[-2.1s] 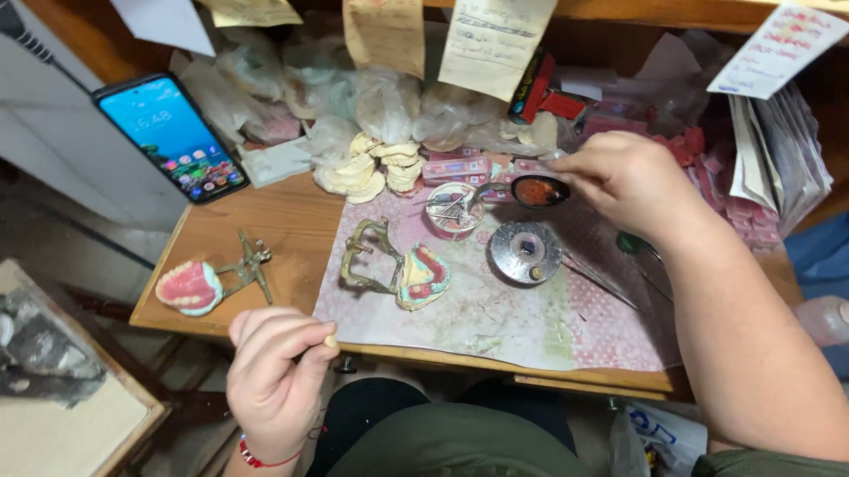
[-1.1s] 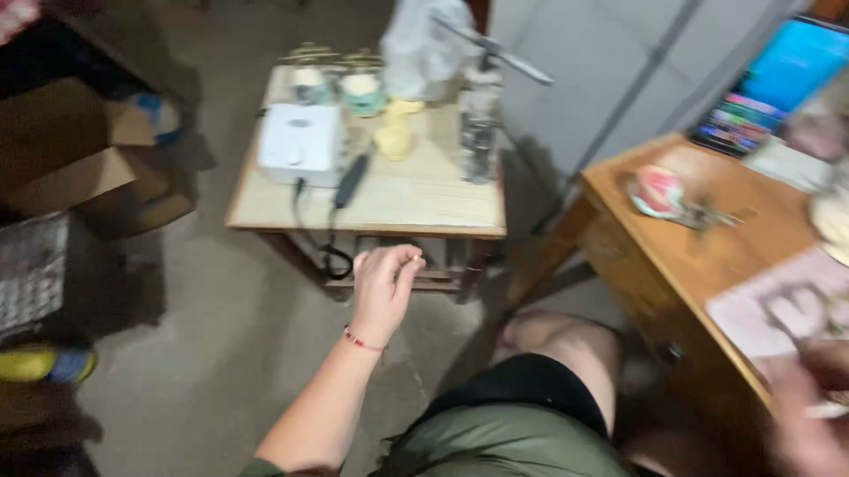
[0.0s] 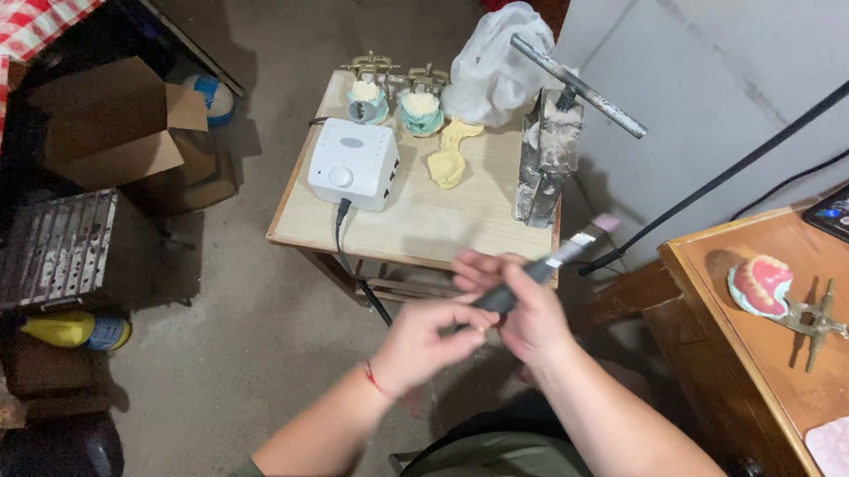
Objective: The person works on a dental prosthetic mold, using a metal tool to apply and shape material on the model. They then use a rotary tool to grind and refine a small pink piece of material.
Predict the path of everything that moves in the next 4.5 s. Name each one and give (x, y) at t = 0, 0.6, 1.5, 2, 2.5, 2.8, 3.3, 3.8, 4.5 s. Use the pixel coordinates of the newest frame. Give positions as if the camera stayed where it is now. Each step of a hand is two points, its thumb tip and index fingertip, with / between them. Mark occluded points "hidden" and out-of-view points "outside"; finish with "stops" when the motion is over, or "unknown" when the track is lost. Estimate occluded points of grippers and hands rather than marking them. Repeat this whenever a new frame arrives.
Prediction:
small artificial tooth: hidden hidden (604, 350) (579, 339) (582, 349) (586, 350) (584, 351) (579, 348) (579, 346)
rotary handpiece with pink grinding bit: (533, 274) (558, 318) (630, 362) (619, 349) (605, 365) (605, 363) (603, 362) stops
left hand: (486, 335)/(487, 329) (390, 207)/(390, 208) (604, 354)/(606, 339) (581, 340)/(584, 329) (584, 354)/(587, 342) (588, 353)/(592, 343) (585, 351)/(590, 343) (582, 349)/(583, 342) (580, 347)/(581, 343)
right hand: (508, 263)/(481, 262) (540, 304)/(534, 288) (593, 355)/(596, 354) (602, 355)/(586, 319) (567, 359)/(591, 380) (572, 353)/(595, 376) (571, 356)/(593, 374) (569, 354)/(589, 367) (567, 351)/(588, 369)

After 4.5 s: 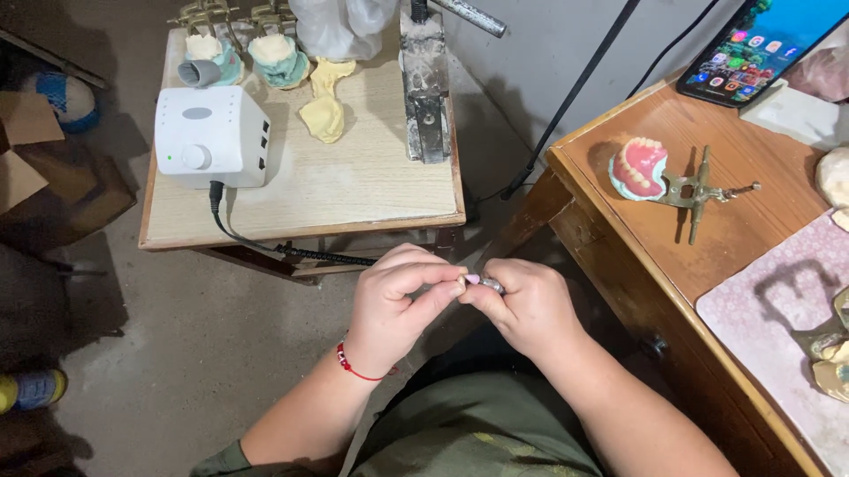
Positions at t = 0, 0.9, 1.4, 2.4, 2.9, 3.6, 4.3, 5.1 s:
rotary handpiece with pink grinding bit: (494, 285) (493, 286) (501, 265) (498, 263) (503, 287) stops
left hand: (462, 282)/(463, 277) (467, 283)/(467, 275) (359, 226)/(358, 227) (214, 180)/(216, 177) (472, 285)/(474, 270) (478, 285)/(480, 274) (478, 283)/(479, 273) (476, 283)/(473, 275)
right hand: (463, 287)/(492, 298) (465, 284)/(496, 299) (468, 267)/(482, 284) (477, 264)/(490, 291) (465, 291)/(499, 295) (472, 290)/(503, 302) stops

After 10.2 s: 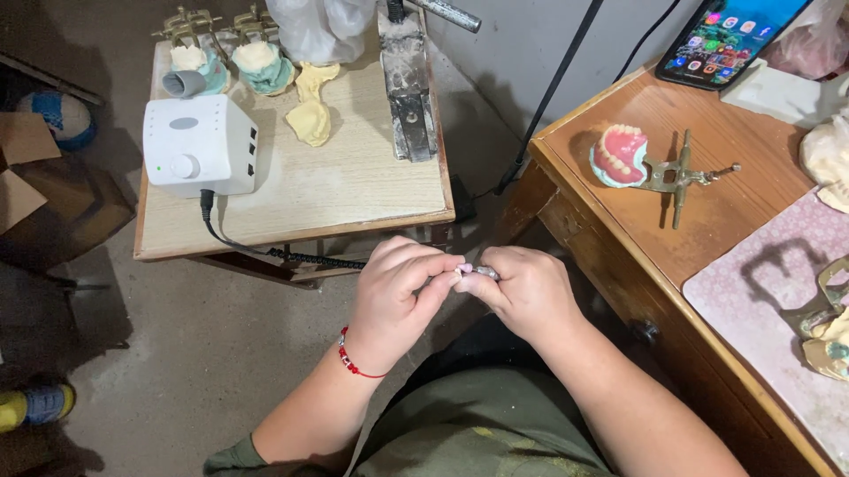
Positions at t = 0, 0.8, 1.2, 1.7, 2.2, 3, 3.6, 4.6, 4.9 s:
right hand: (458, 276)/(490, 283) (459, 276)/(488, 282) (460, 274)/(488, 283) (461, 274)/(487, 283) (460, 270)/(487, 285) (461, 277)/(479, 283) (463, 273)/(471, 280) (463, 276)/(482, 279) (463, 276)/(484, 279)

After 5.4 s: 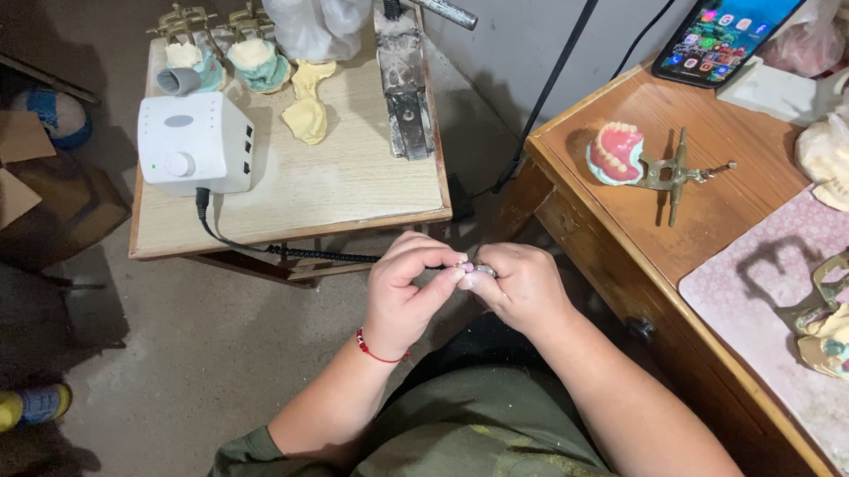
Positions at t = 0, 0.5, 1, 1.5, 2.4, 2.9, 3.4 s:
rotary handpiece with pink grinding bit: (486, 270) (500, 263) (498, 283) (481, 260) (478, 266) (488, 277) (329, 174)
left hand: (461, 267)/(460, 261) (459, 267)/(459, 264) (451, 279)/(460, 265) (391, 250)/(389, 254) (249, 198)/(251, 200) (375, 265)/(372, 262) (345, 213)/(345, 213)
right hand: (462, 274)/(482, 278) (463, 260)/(468, 270) (458, 272)/(460, 282) (467, 278)/(464, 265) (441, 269)/(445, 270) (449, 247)/(452, 240) (433, 254)/(436, 220)

